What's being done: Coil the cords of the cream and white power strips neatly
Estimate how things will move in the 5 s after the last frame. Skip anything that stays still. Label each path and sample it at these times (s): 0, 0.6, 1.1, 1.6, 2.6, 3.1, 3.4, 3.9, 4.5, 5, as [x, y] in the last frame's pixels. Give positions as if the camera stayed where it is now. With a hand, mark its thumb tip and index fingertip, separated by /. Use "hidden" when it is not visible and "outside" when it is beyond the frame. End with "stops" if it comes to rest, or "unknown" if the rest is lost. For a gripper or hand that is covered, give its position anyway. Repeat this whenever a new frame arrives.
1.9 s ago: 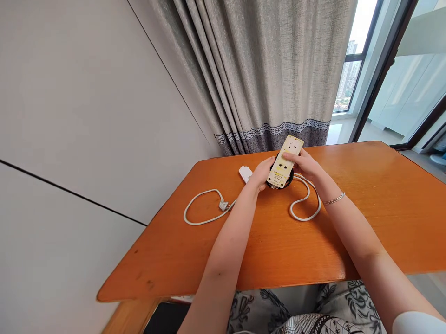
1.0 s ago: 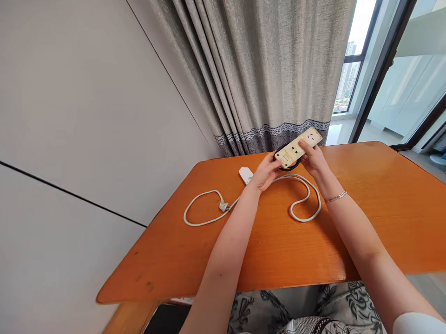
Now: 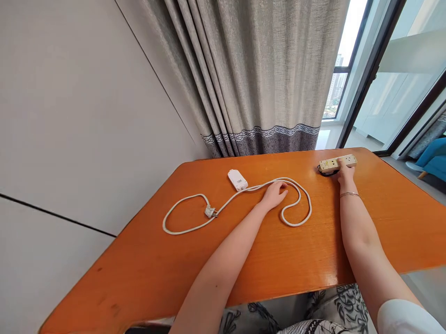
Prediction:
white power strip with blue sockets and white cord: [238, 180] [238, 180] [238, 180] [238, 180] [238, 180] [231, 178] [228, 179] [232, 167] [232, 185] [234, 178]
left hand: [285, 191]/[288, 189] [286, 193]/[289, 192] [286, 193]/[289, 192] [287, 193]/[289, 192] [283, 184]/[286, 184] [257, 179]/[254, 183] [254, 182]/[256, 181] [245, 160]/[249, 166] [209, 133]/[218, 145] [186, 139]/[194, 137]
right hand: [337, 159]/[347, 161] [336, 159]/[340, 161] [337, 159]/[344, 164] [340, 160]/[356, 162] [304, 175]/[300, 178] [283, 184]/[285, 175] [289, 176]/[286, 175] [279, 185]/[285, 197] [259, 165]/[260, 141] [255, 173]/[258, 172]

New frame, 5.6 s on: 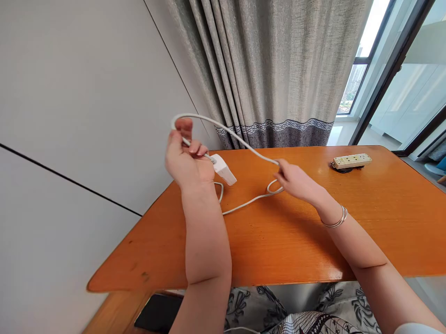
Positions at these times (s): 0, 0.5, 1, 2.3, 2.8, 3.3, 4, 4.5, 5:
white power strip with blue sockets and white cord: [224, 170] [242, 176] [267, 190] [269, 186] [254, 196] [228, 201] [229, 184] [228, 191] [263, 208]
left hand: [173, 131]/[178, 129] [235, 124]/[243, 128] [287, 150]/[293, 148] [194, 120]/[212, 153] [3, 165]/[130, 185] unknown
right hand: [273, 174]/[272, 171] [278, 175]/[276, 179] [284, 164]/[281, 164] [302, 153]/[297, 152] [302, 154]/[301, 153] [281, 194]/[276, 172] [251, 252]/[234, 222] [286, 189]/[287, 192] [283, 156]/[274, 156]

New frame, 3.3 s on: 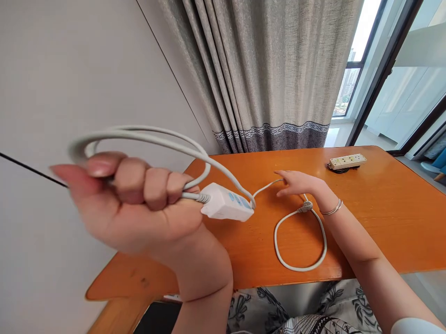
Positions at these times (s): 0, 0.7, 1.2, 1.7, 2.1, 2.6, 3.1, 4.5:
white power strip with blue sockets and white cord: [227, 204] [229, 187] [227, 193] [261, 209] [257, 201] [233, 187] [253, 203] [268, 201]
right hand: [279, 195]/[274, 174] [250, 252]/[232, 224] [282, 189]/[283, 192] [279, 158]/[271, 158] [266, 195]/[258, 174] [270, 182]/[268, 177] [281, 178]/[274, 177] [288, 158]/[285, 152]

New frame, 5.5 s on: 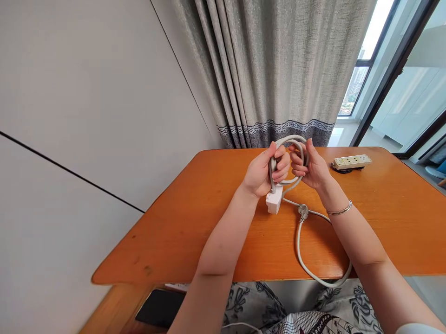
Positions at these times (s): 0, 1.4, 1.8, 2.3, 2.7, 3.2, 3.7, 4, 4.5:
white power strip with blue sockets and white cord: [275, 199] [271, 197] [252, 184] [236, 188] [247, 191] [250, 200] [251, 203] [251, 193] [249, 196]
left hand: [276, 136]/[274, 158] [252, 128]/[268, 153] [198, 127]/[217, 118] [206, 121]/[212, 110] [221, 120]/[234, 139] [210, 121]/[220, 141] [217, 124]/[227, 143] [213, 121]/[225, 140] [252, 124]/[259, 144]
right hand: [306, 130]/[289, 151] [276, 157]/[269, 152] [275, 190]/[266, 185] [271, 179]/[279, 175] [278, 175]/[287, 179] [291, 152]/[285, 146] [307, 146]/[302, 141] [283, 178]/[279, 173] [271, 198]/[274, 198]

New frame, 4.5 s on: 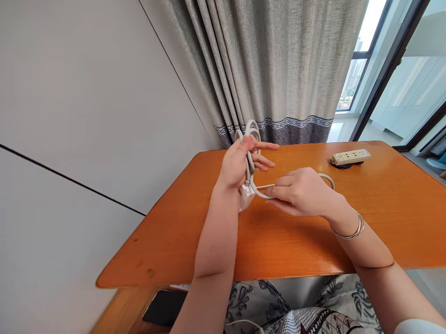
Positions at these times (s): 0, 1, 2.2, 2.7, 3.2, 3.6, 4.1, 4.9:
white power strip with blue sockets and white cord: [245, 197] [276, 193] [249, 173] [234, 172] [237, 180] [253, 188] [271, 195] [274, 191]
left hand: [245, 123]/[254, 143] [289, 150]/[286, 164] [165, 133]/[187, 140] [93, 151]/[143, 152] [207, 114]/[225, 138] [276, 137]/[272, 157] [273, 130]/[280, 160] [253, 122]/[268, 147]
right hand: [267, 197]/[272, 197] [285, 152]/[278, 155] [285, 154]/[279, 143] [279, 172]/[269, 162] [268, 186]/[260, 182] [281, 163]/[272, 160] [298, 137]/[287, 141] [293, 140]/[285, 147]

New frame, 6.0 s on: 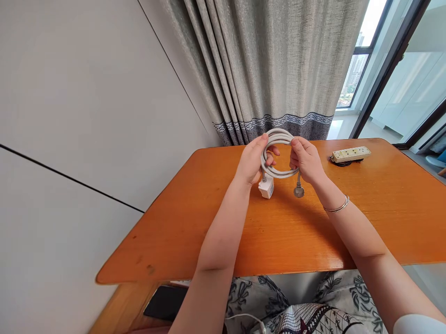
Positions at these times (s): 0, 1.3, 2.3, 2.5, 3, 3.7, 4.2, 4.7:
white power strip with blue sockets and white cord: [266, 186] [282, 186] [281, 198] [278, 200] [267, 197] [289, 144] [293, 137] [289, 141]
left hand: [272, 127]/[276, 140] [266, 129]/[275, 155] [272, 143]/[282, 164] [255, 134]/[270, 156] [224, 130]/[234, 139] [242, 131]/[249, 140] [243, 131]/[253, 142] [245, 132]/[253, 144]
right hand: [290, 136]/[292, 147] [297, 138]/[298, 149] [301, 150]/[301, 155] [287, 147]/[288, 148] [264, 210]/[263, 194] [286, 158]/[293, 123] [292, 138]/[285, 131] [293, 138]/[278, 134]

